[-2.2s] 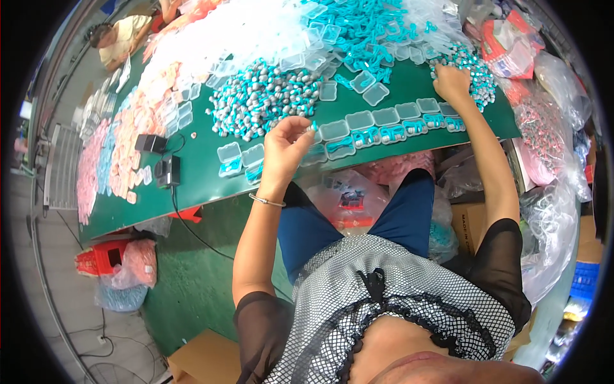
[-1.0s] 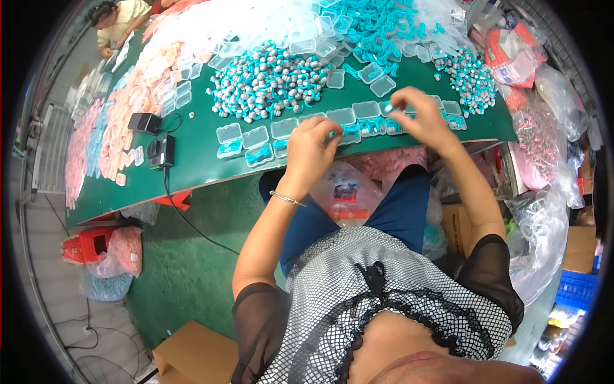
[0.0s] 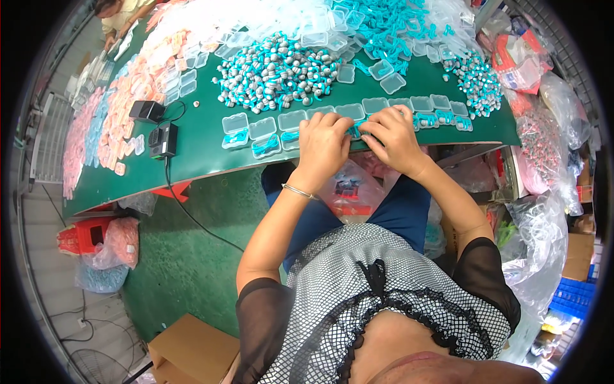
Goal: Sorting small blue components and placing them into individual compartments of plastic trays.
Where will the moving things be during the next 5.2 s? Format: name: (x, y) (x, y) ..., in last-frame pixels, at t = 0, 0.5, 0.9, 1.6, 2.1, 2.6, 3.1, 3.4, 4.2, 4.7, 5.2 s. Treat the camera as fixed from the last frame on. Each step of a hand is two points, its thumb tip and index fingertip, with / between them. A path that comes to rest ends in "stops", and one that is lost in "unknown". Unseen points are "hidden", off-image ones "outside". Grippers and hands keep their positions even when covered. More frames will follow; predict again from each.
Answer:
small blue and gray component: hidden hidden hidden (308, 97) (321, 126) (321, 130) (322, 134) stops
small blue and gray component: hidden hidden hidden (443, 76) (353, 132) (347, 132) (341, 133) stops
small blue and gray component: hidden hidden hidden hidden hidden hidden hidden hidden (292, 105) (287, 134) (286, 141)
left hand: (347, 136)/(349, 127) (324, 103)/(324, 94) (312, 89)/(305, 88) (306, 99)/(305, 92) (319, 130)/(316, 124) (322, 139)/(320, 136) (319, 140)/(317, 134) (310, 103)/(314, 96) (293, 109)/(293, 101) (287, 139)/(285, 130) (288, 144)/(286, 136)
right hand: (367, 138)/(366, 130) (371, 135)/(369, 126) (435, 89)/(435, 83) (440, 77)/(440, 70) (359, 133)/(357, 129) (340, 136)/(340, 133) (338, 135)/(340, 132) (362, 123)/(363, 118) (453, 69)/(452, 69) (447, 74)/(446, 71) (365, 104)/(364, 100)

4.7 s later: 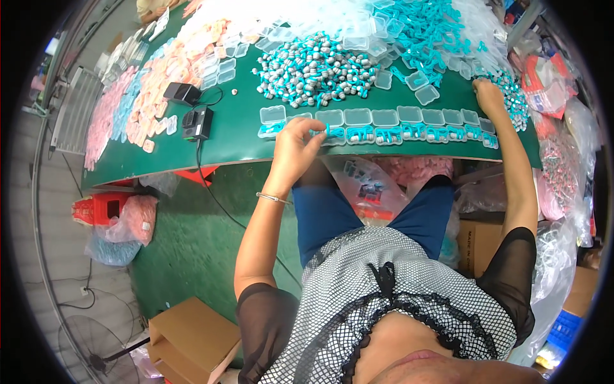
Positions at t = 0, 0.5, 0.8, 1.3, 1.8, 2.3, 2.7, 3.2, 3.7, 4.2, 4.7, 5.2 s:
small blue and gray component: hidden (395, 115) (346, 121) (338, 135) stops
small blue and gray component: hidden hidden hidden hidden hidden hidden hidden (360, 100) (373, 113) (335, 115) (271, 131) (290, 144)
left hand: (322, 136)/(321, 127) (323, 140)/(322, 132) (328, 142)/(326, 134) (323, 142)/(325, 137) (322, 142)/(324, 139) (321, 106)/(314, 105) (322, 102)/(315, 100) (358, 104)/(356, 98) (370, 120)/(371, 110) (336, 120)/(332, 112) (275, 133)/(271, 126) (290, 149)/(289, 143)
right hand: (478, 90)/(477, 86) (400, 111)/(399, 107) (354, 120)/(349, 115) (347, 139)/(345, 133) (344, 138)/(346, 135) (363, 132)/(363, 127) (368, 121)/(367, 114) (363, 106)/(362, 98) (376, 116)/(372, 111) (470, 83)/(469, 80) (472, 82)/(470, 77) (331, 145)/(327, 140)

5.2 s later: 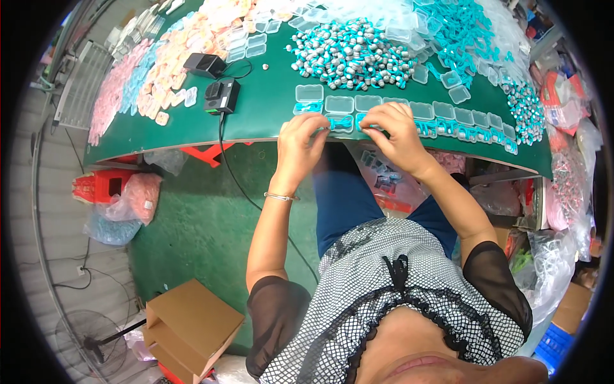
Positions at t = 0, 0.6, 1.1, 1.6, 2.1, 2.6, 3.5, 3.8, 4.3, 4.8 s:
small blue and gray component: (364, 126) (342, 123) hidden hidden hidden (345, 125) stops
small blue and gray component: hidden hidden hidden hidden hidden hidden hidden hidden (300, 84) (306, 104)
left hand: (325, 131)/(326, 125) (330, 128)/(333, 123) (330, 126)/(329, 122) (333, 127)/(330, 121) (332, 128)/(331, 125) (327, 120)/(325, 106) (307, 79)/(300, 80) (301, 76)/(294, 76) (301, 88)/(299, 83) (305, 110)/(301, 99)
right hand: (370, 131)/(367, 125) (352, 126)/(351, 121) (350, 124)/(351, 122) (349, 122)/(348, 118) (348, 125)/(348, 122) (356, 123)/(357, 119) (502, 104)/(501, 103) (506, 103)/(505, 100) (504, 96)/(504, 91) (400, 97)/(396, 90)

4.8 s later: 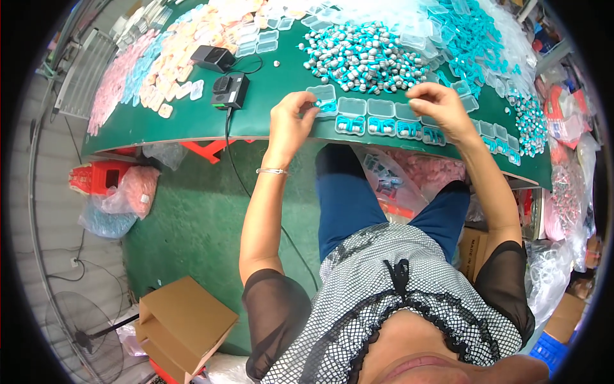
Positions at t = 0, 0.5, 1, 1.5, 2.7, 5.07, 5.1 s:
clear hinged plastic case: (323, 101) (323, 101) (323, 101) (323, 101) (319, 103) (312, 113) (312, 110)
small blue and gray component: (409, 96) (330, 103) (326, 106) (330, 105) hidden hidden hidden
left hand: (316, 110)/(313, 99) (318, 117)/(316, 108) (319, 118)/(315, 110) (319, 117)/(315, 111) (317, 123)/(316, 117) (311, 120)/(305, 104) (310, 121)/(304, 104)
right hand: (413, 103)/(409, 96) (336, 106)/(334, 99) (331, 105)/(328, 97) (336, 105)/(334, 99) unknown

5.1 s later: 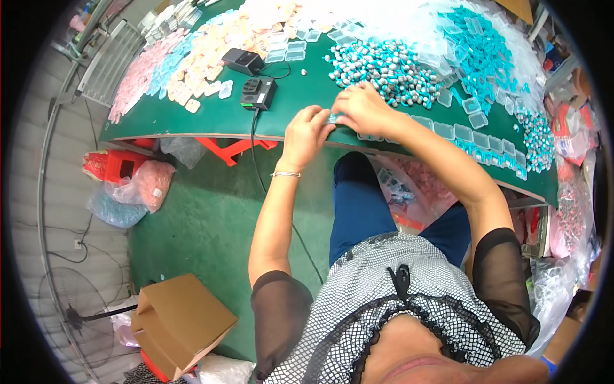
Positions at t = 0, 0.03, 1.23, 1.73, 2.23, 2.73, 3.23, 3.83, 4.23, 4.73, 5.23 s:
clear hinged plastic case: (367, 135) (367, 135) (370, 129) (367, 126) hidden hidden hidden hidden (351, 120) stops
clear hinged plastic case: hidden hidden hidden hidden (398, 120) (395, 124) (397, 126) (385, 124) (377, 122) stops
left hand: (333, 125)/(329, 110) (332, 127)/(328, 110) (364, 136)/(362, 113) (365, 130)/(361, 119) (388, 141)/(387, 119) (389, 142)/(387, 126) (390, 130)/(385, 120) (389, 145)/(389, 124) (413, 152)/(412, 128) (410, 150)/(405, 128) (407, 149)/(404, 135)
right hand: (343, 117)/(341, 109) (343, 116)/(339, 107) (380, 132)/(376, 119) (373, 132)/(368, 120) (408, 115)/(407, 110) (405, 115)/(403, 106) (401, 132)/(400, 121) (427, 118)/(428, 112) (425, 123)/(428, 117) (427, 141)/(428, 133) (425, 146)/(426, 137)

